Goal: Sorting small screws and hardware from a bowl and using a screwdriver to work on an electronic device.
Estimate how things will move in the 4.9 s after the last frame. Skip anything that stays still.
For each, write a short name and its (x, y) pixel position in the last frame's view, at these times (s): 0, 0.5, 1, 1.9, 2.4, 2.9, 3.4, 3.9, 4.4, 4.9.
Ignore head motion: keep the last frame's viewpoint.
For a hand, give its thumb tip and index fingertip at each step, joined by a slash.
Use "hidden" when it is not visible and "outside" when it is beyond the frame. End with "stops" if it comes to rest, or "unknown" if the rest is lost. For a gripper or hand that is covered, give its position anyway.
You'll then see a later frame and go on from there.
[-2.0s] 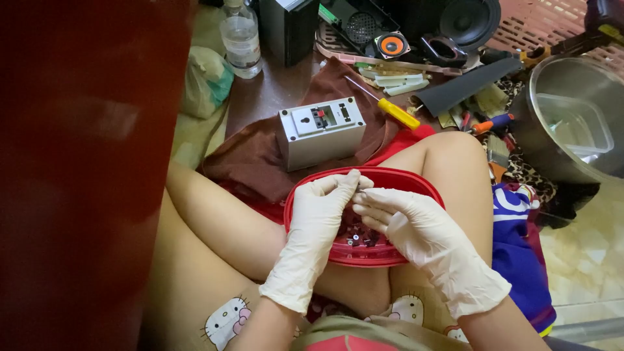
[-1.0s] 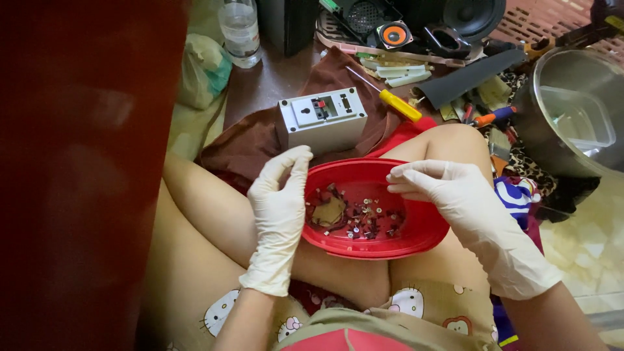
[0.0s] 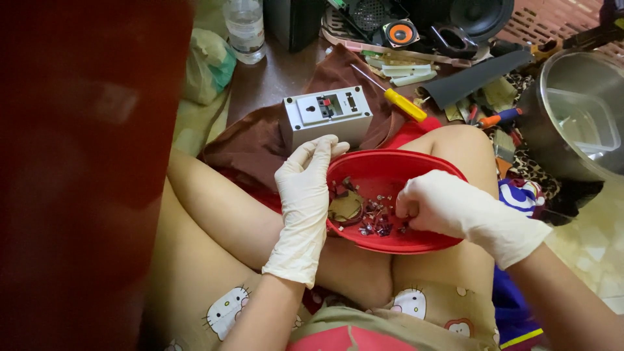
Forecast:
bunch of small screws: hidden hidden hidden hidden hidden hidden (447, 183) (445, 192) (441, 194) (436, 201)
left hand: (327, 141)/(331, 136) (327, 143)/(331, 137) (327, 141)/(331, 139) (320, 148)/(325, 148) (359, 157)/(359, 148) (397, 188)/(393, 184) (365, 217)/(356, 214) (374, 215)/(370, 216) (385, 211)/(376, 213) (394, 206)/(399, 198)
right hand: (415, 225)/(399, 219) (407, 231)/(397, 228) (407, 231)/(404, 223) (415, 172)/(397, 178) (406, 166)/(393, 170) (408, 170)/(397, 171) (455, 160)/(440, 162) (452, 171)/(436, 173) (451, 173)/(431, 174) (438, 184)/(420, 182)

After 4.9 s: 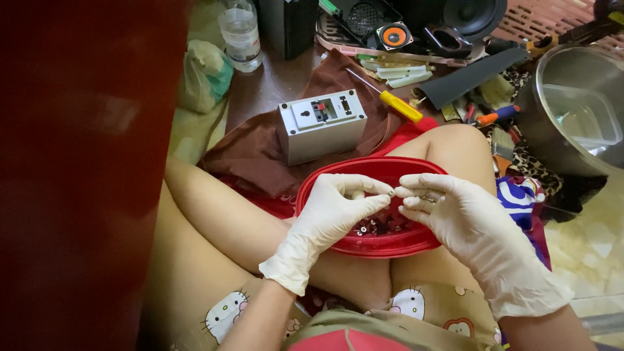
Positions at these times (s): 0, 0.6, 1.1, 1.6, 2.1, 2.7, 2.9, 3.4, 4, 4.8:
bunch of small screws: (428, 198) (436, 196) (437, 196) (437, 196) (439, 196) (437, 195) (439, 195) (433, 201) (422, 201) (414, 194)
left hand: (383, 203)/(389, 195) (347, 212)/(355, 207) (354, 236)/(353, 216) (350, 235)/(352, 223) (350, 232)/(348, 224) (359, 231)/(357, 229) (354, 228)/(353, 228) (383, 186)/(383, 188) (390, 177)/(401, 186) (358, 142)/(354, 161)
right hand: (428, 181)/(412, 179) (438, 178)/(423, 178) (441, 178)/(423, 178) (441, 178)/(422, 177) (442, 178)/(422, 178) (445, 174)/(424, 176) (447, 175)/(427, 176) (422, 179)/(404, 179) (402, 170)/(399, 177) (411, 178)/(401, 178)

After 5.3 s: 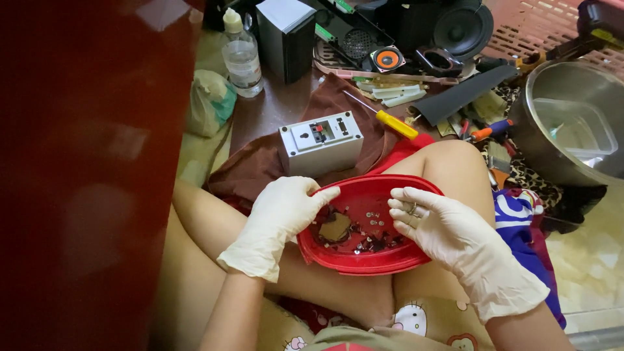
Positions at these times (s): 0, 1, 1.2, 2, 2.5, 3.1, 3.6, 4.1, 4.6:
red oval plastic bowl: (371, 224) (329, 61) (317, 81) (299, 91) stops
silver speaker housing: (321, 145) (321, 145) (321, 145) (321, 145) (326, 146) (325, 140) (328, 146) (309, 135) (288, 143)
speaker front panel with grille and driver: hidden hidden hidden hidden hidden hidden hidden (340, 142) (325, 133)
bunch of small screws: (411, 209) (461, 142) (456, 136) (405, 180) hidden hidden hidden hidden hidden
left hand: (335, 191)/(320, 202) (293, 46)/(280, 58) (287, 63)/(275, 74) (254, 68)/(249, 76) (346, 166)/(329, 111) (348, 166)/(329, 115) (345, 164)/(329, 125) (328, 138)/(296, 109) (292, 129)/(277, 124)
right hand: (407, 191)/(397, 192) (471, 131)/(450, 128) (465, 124)/(445, 122) (405, 156)/(394, 151) (382, 136)/(377, 141) (373, 124)/(363, 124) (371, 132)/(369, 131) (365, 133)/(360, 134) (355, 135)/(349, 134)

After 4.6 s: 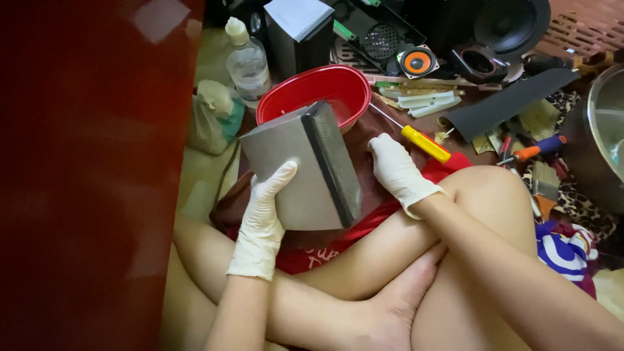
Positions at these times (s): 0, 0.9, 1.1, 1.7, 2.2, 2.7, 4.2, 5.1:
silver speaker housing: (294, 171) (295, 193) (295, 185) (317, 193) (321, 203) (324, 210) (347, 205) (346, 200)
speaker front panel with grille and driver: (333, 164) (298, 181) (296, 174) (320, 154) (366, 201) (372, 208) (401, 198) (417, 196)
left hand: (296, 163)/(281, 154) (246, 187)/(269, 170) (243, 172)/(279, 153) (269, 159)/(303, 171) (330, 188)/(317, 179) (336, 208)/(315, 178) (359, 256)/(323, 178) (363, 272)/(321, 174)
right hand: (371, 151)/(365, 149) (372, 149)/(376, 145) (365, 152)/(369, 149) (338, 145)/(321, 149) (341, 197)/(356, 160) (344, 227)/(358, 167) (386, 247)/(373, 155) (385, 273)/(395, 146)

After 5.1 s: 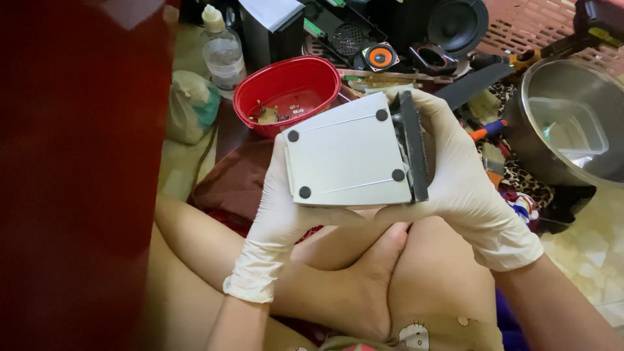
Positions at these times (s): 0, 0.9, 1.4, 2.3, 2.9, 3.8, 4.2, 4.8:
silver speaker housing: (344, 156) (345, 156) (331, 174) (321, 182) (321, 183) (317, 181) (318, 181) (317, 166)
speaker front panel with grille and driver: (412, 146) (412, 148) (406, 158) (418, 167) (418, 166) (395, 170) (391, 171) (426, 150)
left hand: (359, 225)/(320, 131) (356, 230)/(322, 126) (339, 230)/(336, 175) (301, 194)/(307, 184) (297, 187)/(304, 176) (298, 188)/(305, 177) (297, 185)/(308, 176) (278, 166)/(294, 155)
right hand: (383, 219)/(394, 99) (399, 223)/(392, 99) (394, 209)/(383, 110) (414, 149)/(393, 112) (420, 116)/(392, 112) (371, 139)/(370, 127) (359, 142)/(369, 115) (444, 80)/(407, 76)

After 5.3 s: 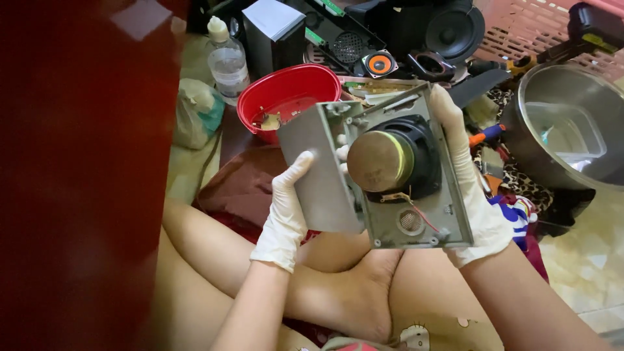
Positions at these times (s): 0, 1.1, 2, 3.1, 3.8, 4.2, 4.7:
silver speaker housing: (324, 171) (331, 182) (318, 176) (324, 177) (323, 170) stops
speaker front panel with grille and driver: (409, 171) (412, 177) (426, 165) (416, 149) (426, 164) (406, 173) (451, 165)
left hand: (307, 157)/(336, 149) (338, 162)/(316, 152) (311, 161)/(323, 155) (330, 159)/(315, 151) (315, 152)/(308, 153) (336, 139)/(332, 151) (307, 156)/(315, 156)
right hand: (444, 98)/(405, 91) (473, 103)/(430, 123) (490, 103)/(401, 104) (400, 93)/(409, 106) (458, 94)/(405, 96) (426, 96)/(397, 112) (486, 99)/(437, 105)

